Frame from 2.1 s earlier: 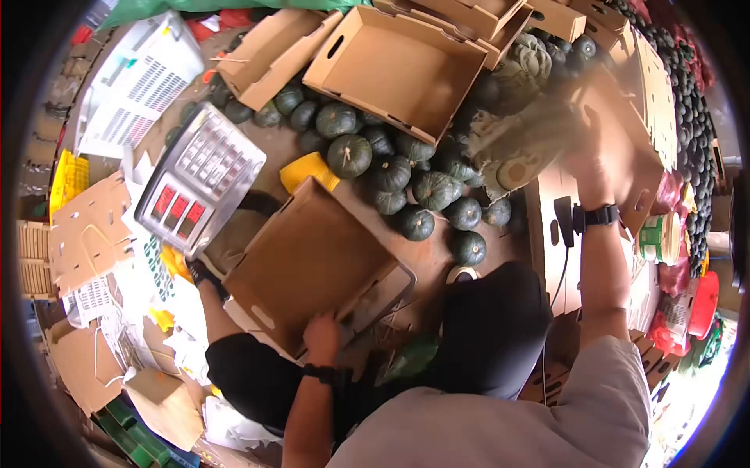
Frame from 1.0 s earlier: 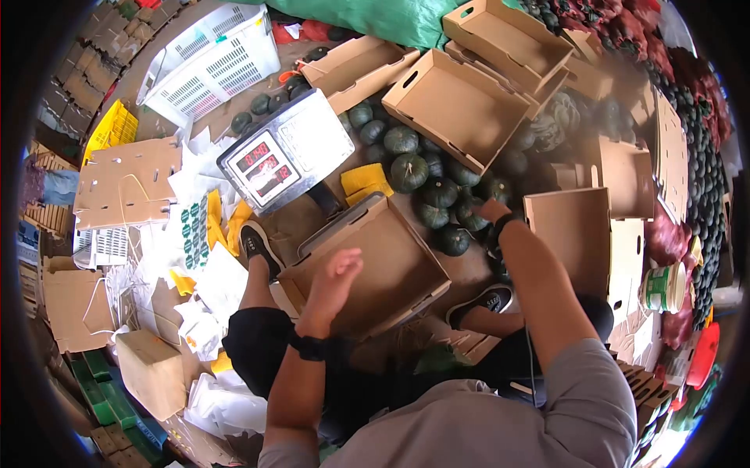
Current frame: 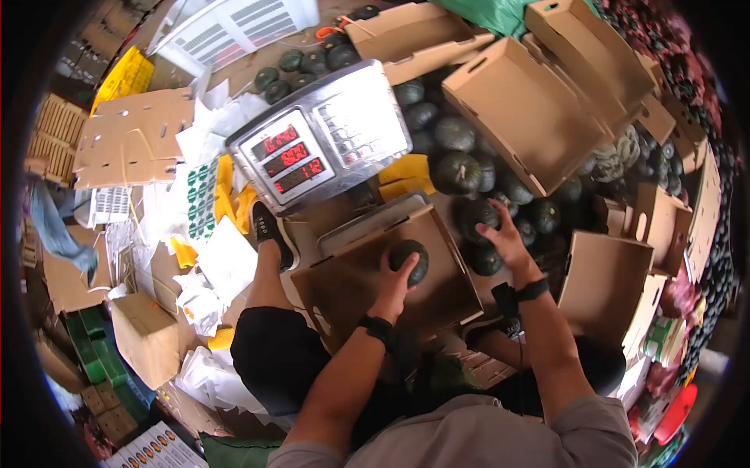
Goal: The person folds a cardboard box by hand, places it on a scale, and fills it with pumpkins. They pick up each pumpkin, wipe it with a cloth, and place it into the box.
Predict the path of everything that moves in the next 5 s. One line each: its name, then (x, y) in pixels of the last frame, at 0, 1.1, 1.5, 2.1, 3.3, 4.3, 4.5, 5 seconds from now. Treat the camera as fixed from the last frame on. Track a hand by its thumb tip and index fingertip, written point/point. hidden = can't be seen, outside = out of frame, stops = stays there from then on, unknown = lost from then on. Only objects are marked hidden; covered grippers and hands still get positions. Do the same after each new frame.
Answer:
dark green pumpkin: (408, 260) (445, 293) stops
dark green pumpkin: (478, 220) (442, 241) (428, 249) stops
dark green pumpkin: hidden (429, 262) (384, 260) stops
dark green pumpkin: (484, 257) (484, 257) (474, 220) (405, 303) (404, 317) stops
dark green pumpkin: (544, 215) (544, 215) (544, 215) (541, 207) (359, 333) stops
dark green pumpkin: hidden (522, 230) (522, 230) (522, 230) (526, 233) (515, 230) (439, 276) (343, 284)
left hand: (416, 256)/(394, 247) (427, 266)/(419, 238) (400, 267)/(377, 239) (414, 326)/(421, 302) (363, 309)/(346, 275) (395, 280)/(389, 255) (408, 289)/(399, 254) (339, 287)/(325, 273)
right hand: (475, 231)/(485, 204) (476, 239)/(475, 209) (462, 225)/(482, 199) (530, 210)/(549, 195) (523, 232)/(533, 222) (543, 222)/(513, 205) (501, 239)/(465, 225) (550, 259)/(549, 259)

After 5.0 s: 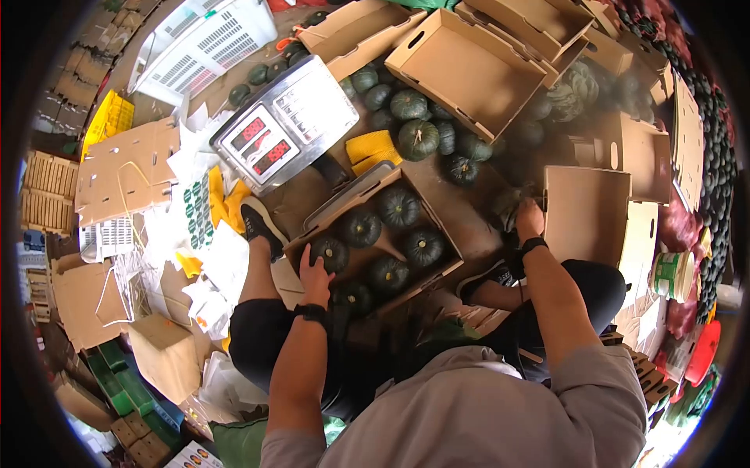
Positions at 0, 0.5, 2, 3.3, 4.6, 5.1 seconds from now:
pale green patterned cloth: (509, 211) (473, 263) (350, 278) (346, 288) (324, 286) (292, 292)
dark green pumpkin: (423, 247) hidden (378, 244) (376, 242) (386, 261) (412, 252)
left hand: (324, 256)/(312, 247) (397, 294)/(409, 275) (390, 249)/(384, 229) (385, 261)/(370, 231) (354, 268)/(340, 241) (312, 253)/(318, 234)
right hand: (525, 202)/(525, 202) (545, 230)/(496, 213) (369, 255)/(372, 223) (368, 259)/(376, 232) (373, 281)/(380, 238) (346, 319)/(357, 307)

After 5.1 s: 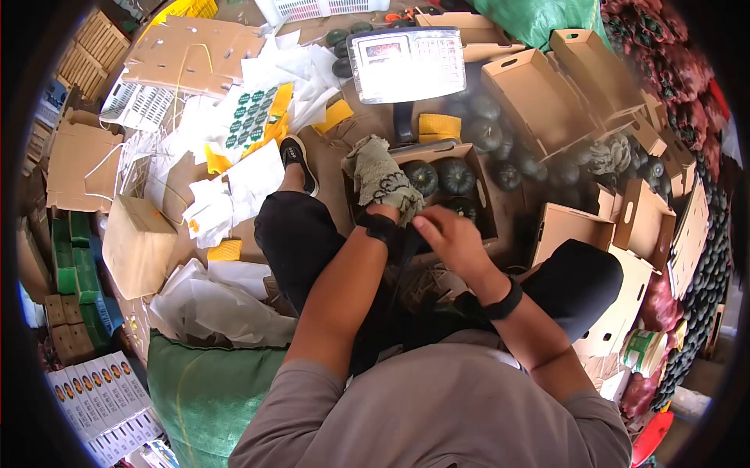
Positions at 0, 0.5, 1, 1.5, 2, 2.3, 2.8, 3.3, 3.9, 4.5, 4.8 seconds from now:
pale green patterned cloth: (381, 175) (427, 177) (420, 163) (381, 173) (409, 162) (442, 171) (436, 185) (425, 176) (406, 165) (411, 179) (415, 175)
dark green pumpkin: (456, 177) (456, 177) (456, 177) (449, 176) (443, 184) (457, 195) (461, 166) (451, 177) stops
left hand: (409, 155)/(414, 147) (440, 179)/(441, 167) (444, 166)/(448, 152) (399, 170)/(397, 155) (439, 161)/(442, 149) (457, 179)/(468, 174) (453, 167)/(462, 153) (445, 164)/(449, 151) (439, 177)/(441, 154) (453, 179)/(454, 157) (442, 176)/(445, 162)
right hand: (422, 219)/(427, 219) (415, 250)/(396, 250) (451, 181)/(404, 205) (451, 183)/(450, 158) (447, 182)/(448, 155) (462, 177)/(466, 159) (449, 172)/(458, 146) (444, 161)/(449, 143) (452, 192)/(452, 147) (457, 175)/(465, 152) (444, 195)/(465, 153)

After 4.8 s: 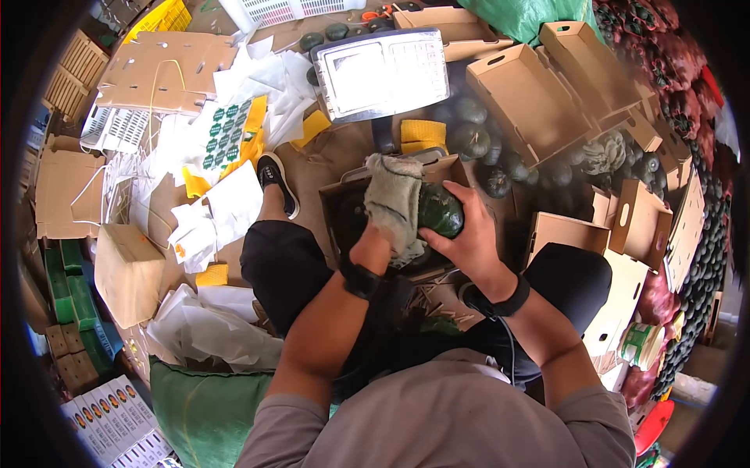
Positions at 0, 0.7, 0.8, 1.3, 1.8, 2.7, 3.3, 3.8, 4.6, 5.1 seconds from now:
pale green patterned cloth: (394, 205) (410, 206) (409, 201) (387, 213) (395, 215) (406, 213) (319, 150) (309, 172) (402, 179) (412, 182)
dark green pumpkin: (436, 212) (434, 237) (431, 242) (431, 207) (437, 201) (435, 193) (448, 199) (423, 192) hidden hidden
dark green pumpkin: (411, 251) (411, 251) (411, 251) (411, 251) (411, 251) (411, 251) (411, 251) (408, 255) (438, 190) (453, 198)
left hand: (423, 204)/(427, 188) (439, 207)/(450, 178) (440, 216)/(452, 188) (418, 187)/(432, 178) (420, 183)/(431, 181) (442, 196)/(444, 178) (342, 187)/(342, 170) (331, 230)/(332, 205) (438, 162)/(452, 160) (445, 173)/(448, 162)
right hand: (425, 232)/(447, 185) (433, 248)/(440, 192) (431, 249)/(445, 190) (434, 207)/(442, 180) (438, 203)/(449, 179) (436, 196)/(456, 165) (476, 176)/(433, 179) (406, 254)/(404, 226) (431, 206)/(442, 171) (445, 188)/(452, 160)

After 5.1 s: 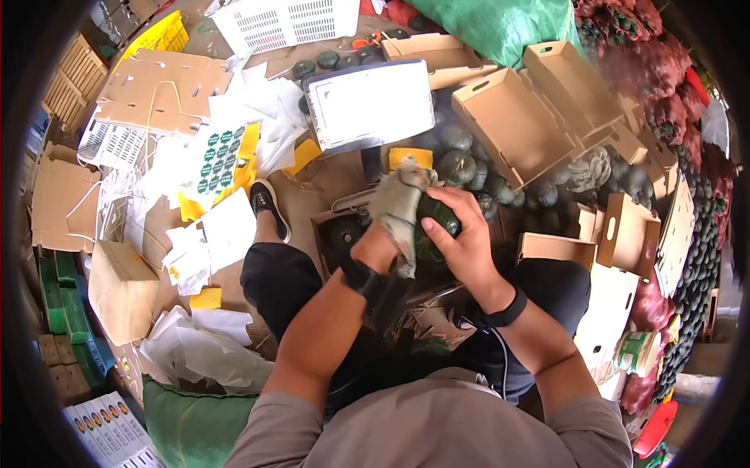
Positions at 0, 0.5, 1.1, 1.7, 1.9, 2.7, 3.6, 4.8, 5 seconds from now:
pale green patterned cloth: (398, 211) (374, 192) (386, 228) (428, 223) (417, 220) (405, 222) (390, 229) (404, 248) (417, 228)
dark green pumpkin: (435, 226) (427, 215) (436, 208) (460, 198) (456, 204) (447, 222) (437, 210) (448, 210) (455, 195)
left hand: (430, 201)/(433, 190) (396, 184)/(414, 182) (414, 196)/(425, 189) (447, 210)/(448, 204) (443, 204)/(445, 193) (431, 197)/(434, 195) (422, 195)/(435, 187) (427, 242)/(429, 221) (454, 213)/(461, 194)
right hand: (428, 216)/(435, 189) (438, 219)/(442, 186) (431, 215)/(446, 185) (466, 189)/(466, 182) (455, 201)/(463, 188) (444, 210)/(456, 191) (443, 203)/(449, 191) (463, 200)/(459, 191) (463, 202)/(478, 180)

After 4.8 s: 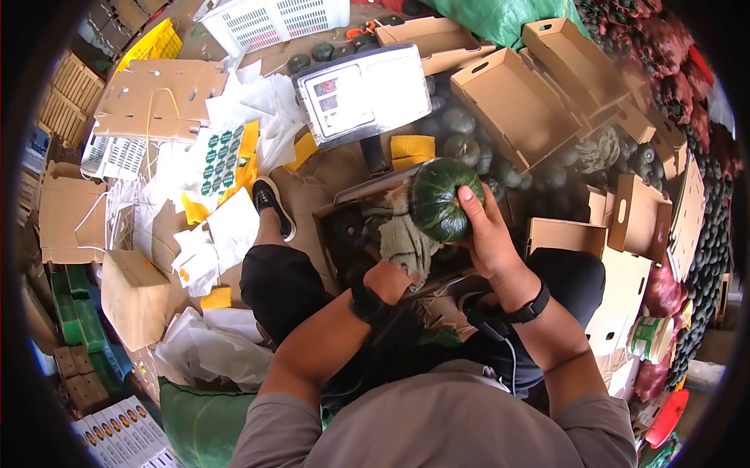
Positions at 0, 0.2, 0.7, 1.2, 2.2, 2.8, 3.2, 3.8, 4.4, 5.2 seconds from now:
pale green patterned cloth: (404, 240) (413, 220) (411, 213) (384, 207) (327, 181) (247, 204) (371, 211) (395, 204) (390, 200) (393, 218)
dark green pumpkin: hidden hidden hidden hidden hidden (383, 214) (411, 194) (436, 205) (434, 217) (436, 199)
dark green pumpkin: (446, 200) (451, 184) (440, 206) (423, 236) (406, 244) (403, 265) hidden hidden hidden hidden
left hand: (428, 232)/(429, 211) (452, 203)/(459, 183) (430, 205)/(431, 187) (411, 190)/(420, 186) (292, 179)/(316, 177) (236, 223)/(255, 216) (374, 177)/(410, 173) (421, 186)/(439, 179) (411, 195)/(424, 183) (423, 188)/(432, 178)
right hand: (459, 189)/(457, 179) (459, 192)/(476, 167) (426, 230)/(454, 184) (423, 249)/(439, 202) (404, 260)/(403, 225) (376, 232)/(378, 197) (404, 215)/(422, 166) (432, 210)/(434, 175) (426, 241)/(440, 184) (426, 221)/(451, 178)

